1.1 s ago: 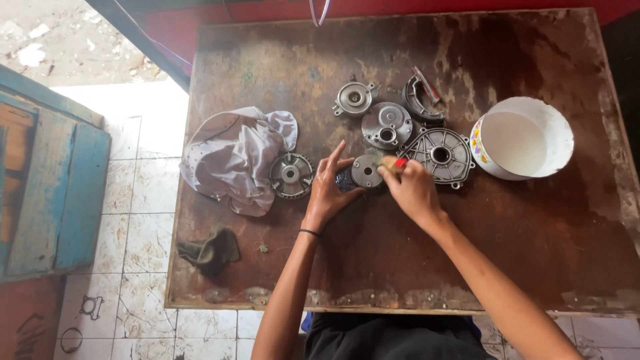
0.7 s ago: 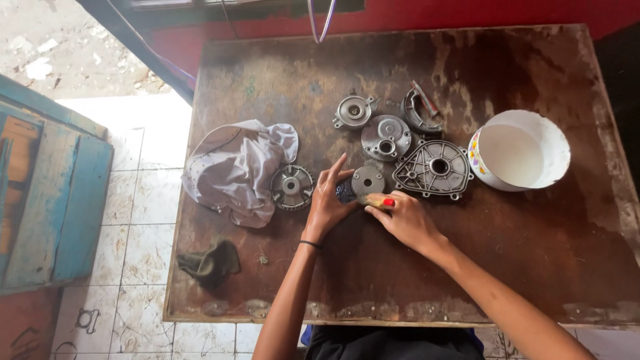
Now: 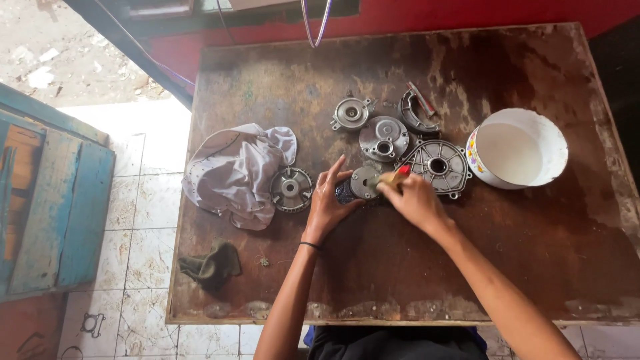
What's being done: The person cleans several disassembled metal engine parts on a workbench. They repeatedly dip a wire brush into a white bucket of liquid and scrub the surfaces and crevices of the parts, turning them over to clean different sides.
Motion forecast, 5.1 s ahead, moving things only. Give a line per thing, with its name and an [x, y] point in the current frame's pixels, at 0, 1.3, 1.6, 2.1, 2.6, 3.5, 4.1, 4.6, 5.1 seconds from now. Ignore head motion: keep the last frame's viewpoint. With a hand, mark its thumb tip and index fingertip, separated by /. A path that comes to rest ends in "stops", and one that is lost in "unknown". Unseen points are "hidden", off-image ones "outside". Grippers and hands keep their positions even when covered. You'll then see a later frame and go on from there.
wooden brush with red-tipped handle: [393, 179] [395, 170] [388, 174] [386, 185] [368, 179] [354, 198] [350, 206] [375, 153] [364, 183]
right hand: [378, 191]/[379, 184] [374, 187]/[378, 185] [371, 187]/[376, 183] [375, 189]/[379, 185] [359, 185]/[360, 175] [353, 198]/[354, 189] [354, 194]/[355, 183] [360, 176]/[368, 172] [358, 188]/[364, 182]

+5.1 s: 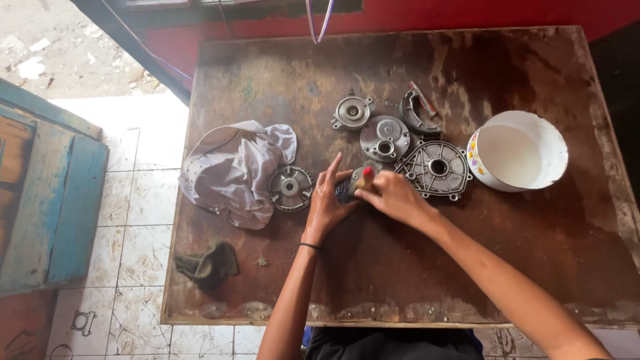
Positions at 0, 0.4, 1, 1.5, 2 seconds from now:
wooden brush with red-tipped handle: [366, 183] [377, 164] [352, 187] [372, 174] [377, 188]
right hand: [360, 188]/[366, 182] [363, 178]/[371, 175] [355, 189]/[357, 181] [366, 183]/[370, 177] [372, 193]/[373, 182]

